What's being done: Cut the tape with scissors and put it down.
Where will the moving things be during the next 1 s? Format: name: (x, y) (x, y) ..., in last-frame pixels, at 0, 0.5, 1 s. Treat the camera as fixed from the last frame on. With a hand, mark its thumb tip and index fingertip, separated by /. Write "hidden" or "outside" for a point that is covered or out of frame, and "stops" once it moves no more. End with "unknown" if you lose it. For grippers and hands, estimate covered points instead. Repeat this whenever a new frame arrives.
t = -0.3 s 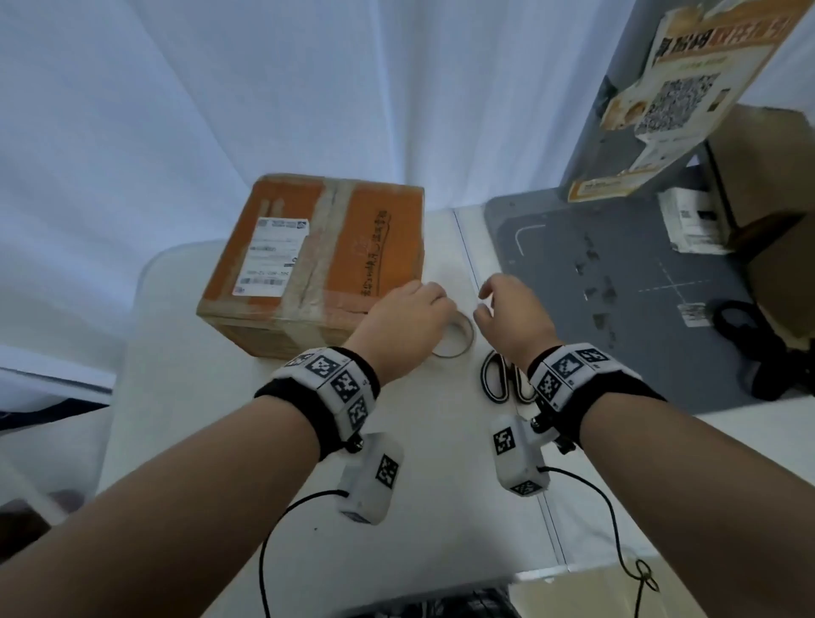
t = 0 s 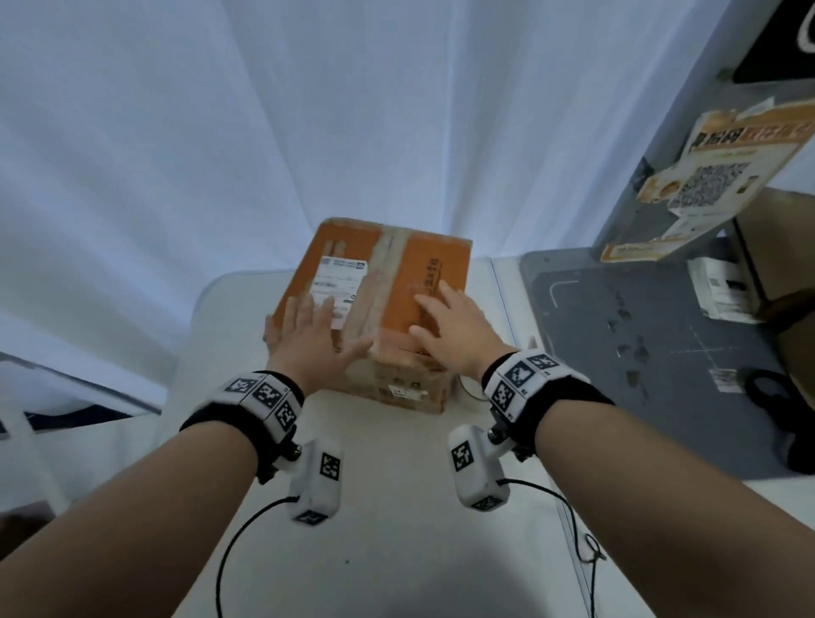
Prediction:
orange cardboard box: (379, 308) (371, 306) (354, 309)
left hand: (370, 338)/(330, 296) (370, 324)/(337, 298) (335, 334)/(302, 306)
right hand: (414, 326)/(418, 295) (409, 338)/(411, 306) (412, 344)/(436, 306)

